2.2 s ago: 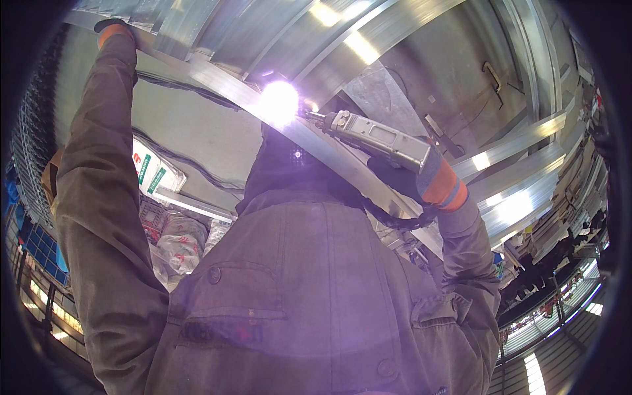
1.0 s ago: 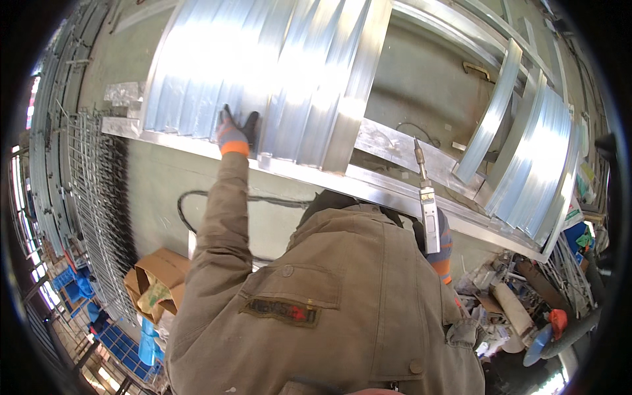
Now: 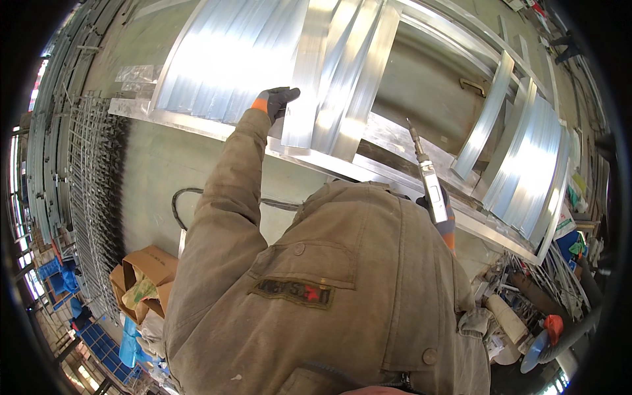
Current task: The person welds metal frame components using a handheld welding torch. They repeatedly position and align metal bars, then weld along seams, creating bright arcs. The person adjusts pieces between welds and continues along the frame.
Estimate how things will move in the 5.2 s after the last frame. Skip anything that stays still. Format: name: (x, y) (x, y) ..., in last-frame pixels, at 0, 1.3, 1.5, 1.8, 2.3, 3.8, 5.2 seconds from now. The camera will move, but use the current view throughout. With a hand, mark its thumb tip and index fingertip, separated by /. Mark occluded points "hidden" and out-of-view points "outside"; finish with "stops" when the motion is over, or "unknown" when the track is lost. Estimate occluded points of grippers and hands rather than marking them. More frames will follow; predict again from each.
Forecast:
handheld welding torch: (431, 188) (429, 195) (430, 193) (430, 193) (431, 194) (467, 170) (406, 153)
aluminum slat: (308, 71) (386, 88) (387, 88) (388, 87) (390, 89) (381, 106) (380, 111)
left hand: (298, 92)/(291, 91) (373, 122)/(361, 117) (375, 121)/(362, 117) (377, 121)/(363, 115) (381, 122)/(367, 117) (372, 131)/(355, 126) (371, 131)/(356, 129)
right hand: (417, 198)/(426, 186) (414, 204)/(428, 187) (417, 201)/(427, 185) (423, 201)/(429, 185) (418, 202)/(430, 187) (464, 187)/(462, 172) (417, 164)/(409, 158)

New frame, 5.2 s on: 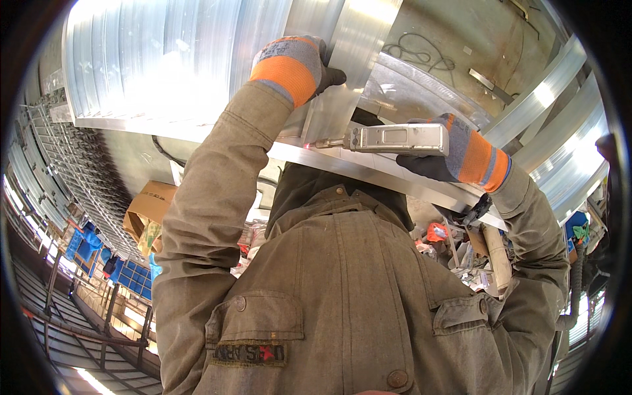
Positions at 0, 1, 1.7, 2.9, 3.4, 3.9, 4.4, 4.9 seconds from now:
handheld welding torch: (395, 139) (398, 143) (400, 143) (409, 145) (417, 145) (405, 147) (395, 144) (393, 145)
left hand: (339, 78)/(316, 71) (340, 77)/(311, 73) (339, 77)/(308, 73) (327, 72)/(309, 61) (330, 72)/(305, 63) (334, 61)/(312, 63) stops
right hand: (409, 168)/(398, 149) (414, 159)/(396, 133) (423, 172)/(399, 146) (425, 173)/(411, 151) (428, 170)/(417, 153) (415, 173)/(403, 155) (406, 170)/(396, 153) (424, 154)/(397, 139)

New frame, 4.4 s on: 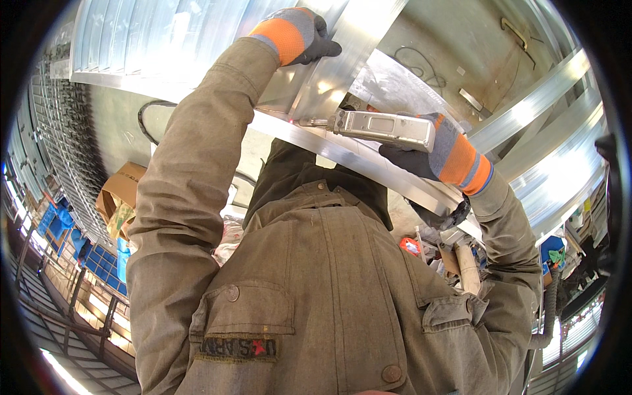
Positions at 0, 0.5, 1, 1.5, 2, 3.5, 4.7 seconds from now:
handheld welding torch: (382, 128) (381, 128) (384, 129) (424, 143) (455, 261) (474, 248) (464, 241)
aluminum slat: (363, 24) (364, 24) (365, 26) (365, 26) (381, 6) (366, 27) (366, 27)
aluminum slat: (531, 104) (531, 104) (531, 104) (531, 104) (531, 104) (445, 32) (422, 20)
left hand: (338, 50)/(313, 48) (335, 47)/(310, 46) (343, 51)/(319, 51) (335, 50)/(312, 48) (373, 54)/(348, 36) (381, 86)/(368, 74) (371, 69)/(355, 57)
right hand: (391, 155)/(382, 137) (410, 138)/(385, 123) (401, 150)/(382, 136) (425, 176)/(417, 149) (437, 257)/(461, 245) (459, 251)/(479, 241) (446, 242)/(470, 232)

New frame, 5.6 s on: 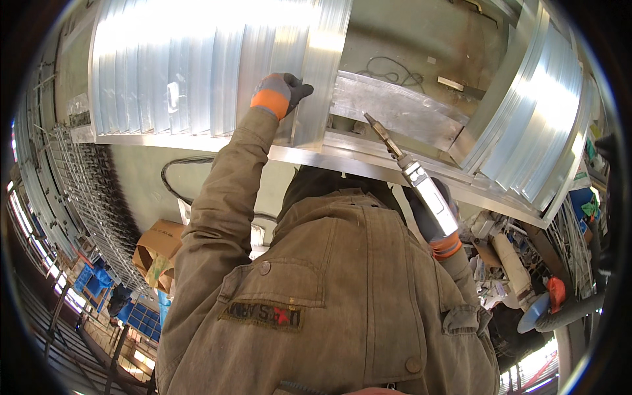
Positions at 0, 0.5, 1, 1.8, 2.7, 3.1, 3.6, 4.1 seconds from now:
handheld welding torch: (429, 195) (452, 154) (374, 127) (363, 133) (364, 132) (367, 131) (374, 133) (377, 132)
aluminum slat: (326, 49) (321, 54) stops
right hand: (412, 200)/(420, 181) (439, 181)/(438, 157) (386, 148)/(377, 135) (377, 150)/(368, 140) (378, 150)/(363, 137) (385, 147)/(369, 138) (395, 149)/(382, 140) (392, 150)/(378, 137)

